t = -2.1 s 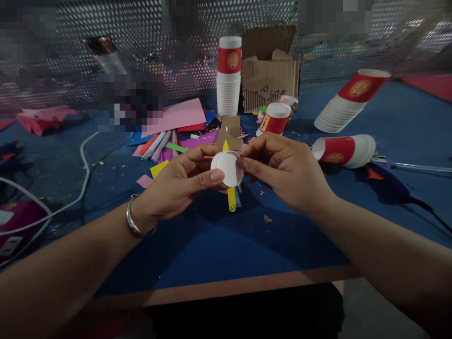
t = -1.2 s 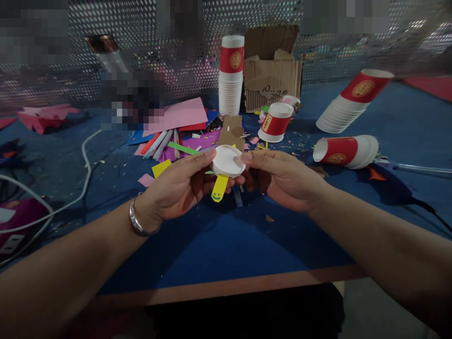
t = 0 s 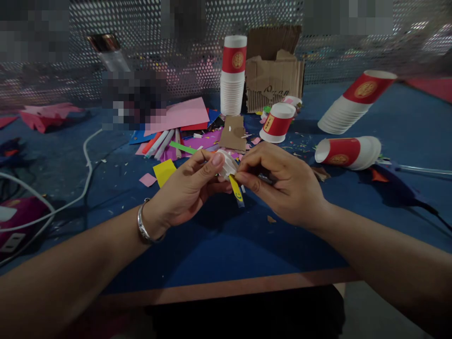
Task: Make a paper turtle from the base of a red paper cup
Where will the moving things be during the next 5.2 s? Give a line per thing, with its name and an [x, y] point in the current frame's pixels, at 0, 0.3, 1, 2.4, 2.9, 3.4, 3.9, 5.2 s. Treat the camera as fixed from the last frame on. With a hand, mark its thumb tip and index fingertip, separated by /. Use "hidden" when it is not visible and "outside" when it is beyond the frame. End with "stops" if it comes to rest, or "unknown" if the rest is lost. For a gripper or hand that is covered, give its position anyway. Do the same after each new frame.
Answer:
white cup base with yellow paper strip: [226, 165] [225, 165] [227, 163] [219, 171] [219, 171] [218, 173] [220, 178] [222, 146]
left hand: [232, 154]/[221, 164] [232, 156]/[222, 163] [240, 172]/[236, 160] [239, 172]/[232, 164] [236, 175]/[235, 162] [234, 179]/[229, 167] [234, 182]/[230, 170] [223, 160]/[214, 149]
right hand: [235, 174]/[241, 183] [236, 174]/[241, 184] [235, 173]/[242, 155] [239, 159]/[252, 171] [240, 158]/[254, 171] [242, 161]/[255, 173] [242, 164]/[250, 176] [237, 168]/[250, 179]

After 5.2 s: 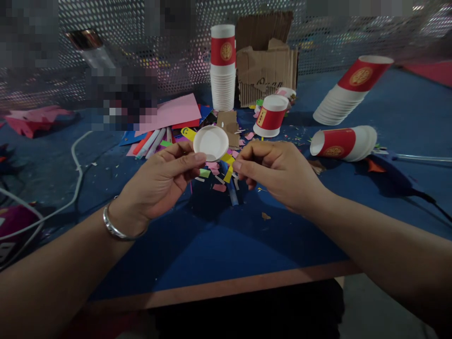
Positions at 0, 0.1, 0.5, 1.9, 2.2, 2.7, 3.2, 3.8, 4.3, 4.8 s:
white cup base with yellow paper strip: [210, 143] [210, 143] [209, 143] [202, 150] [204, 153] [200, 150] [205, 155] stops
left hand: [213, 158]/[203, 147] [210, 156]/[201, 146] [209, 155]/[196, 145] [207, 156]/[204, 149] [211, 160]/[206, 152] [207, 155]/[201, 147] [218, 163]/[209, 153] [221, 170]/[202, 149] [223, 171]/[202, 148] [219, 166]/[195, 142]
right hand: [227, 166]/[241, 176] [227, 167]/[240, 177] [230, 167]/[240, 178] [220, 173]/[233, 181] [219, 172]/[233, 181] [218, 172]/[233, 180] [218, 160]/[234, 171] [219, 165]/[234, 174] [220, 165]/[233, 174] [224, 154]/[237, 165]

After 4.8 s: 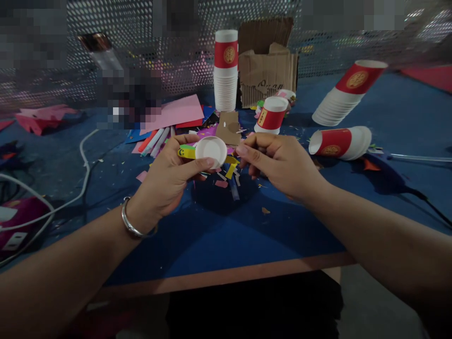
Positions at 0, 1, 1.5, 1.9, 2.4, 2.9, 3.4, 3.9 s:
white cup base with yellow paper strip: [210, 153] [207, 200] [206, 203] [205, 203] [204, 204] [204, 204] hidden hidden
short stack of red paper cups: [340, 142] [340, 142] [340, 142] [340, 142] [340, 142] [340, 142] [339, 142] [361, 126]
blue hot glue gun: [385, 174] [385, 174] [385, 174] [385, 174] [385, 174] [385, 174] [385, 174] [393, 165]
left hand: [222, 162]/[200, 139] [213, 204]/[208, 190] [211, 203]/[207, 186] [211, 202]/[209, 180] [214, 187]/[203, 169] [248, 164]/[244, 159] [323, 146]/[315, 137] [344, 120]/[363, 103]
right hand: [227, 149]/[239, 161] [252, 153]/[254, 156] [275, 149]/[277, 151] [379, 156]/[389, 162] [355, 168]/[382, 162] unknown

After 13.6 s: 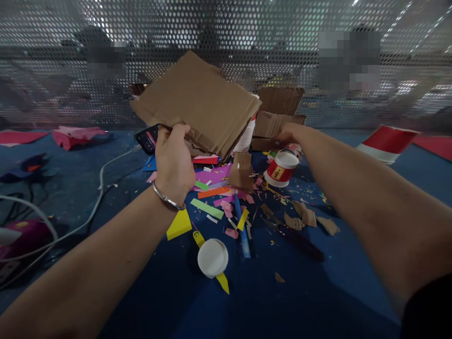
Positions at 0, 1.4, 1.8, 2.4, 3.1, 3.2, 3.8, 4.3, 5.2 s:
bunch of large cardboard sheets: [196, 104] [195, 104] [199, 105] [203, 92] [207, 88] [210, 88] [214, 89] [217, 91] [255, 141]
small cardboard square: hidden hidden hidden [368, 157] [317, 204] stops
blue hot glue gun: hidden hidden hidden [384, 242] [398, 237] [422, 237] [397, 223] hidden hidden
left hand: [189, 125]/[179, 126] [195, 125]/[184, 125] [201, 126]/[187, 122] [197, 120]/[185, 113] [200, 118]/[190, 111] [201, 119]/[191, 110] [204, 118]/[194, 111] [204, 118]/[195, 111] [241, 157]/[237, 137]

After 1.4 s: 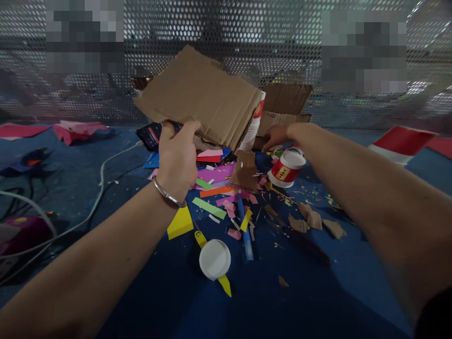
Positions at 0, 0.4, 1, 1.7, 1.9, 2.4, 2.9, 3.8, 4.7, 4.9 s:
bunch of large cardboard sheets: [199, 99] [203, 100] [208, 86] [212, 82] [216, 82] [220, 83] [224, 85] [263, 139] [309, 72] [309, 72]
small cardboard square: hidden hidden [381, 159] [323, 206] stops
blue hot glue gun: hidden hidden [394, 248] [407, 242] [433, 243] [406, 228] hidden hidden [384, 240] [384, 240]
left hand: [198, 121]/[187, 121] [204, 122]/[190, 118] [200, 116]/[189, 108] [204, 114]/[194, 105] [204, 115]/[195, 105] [208, 114]/[199, 106] [208, 114]/[200, 105] [247, 156]/[243, 135] [207, 169]/[196, 157] [210, 170]/[199, 158]

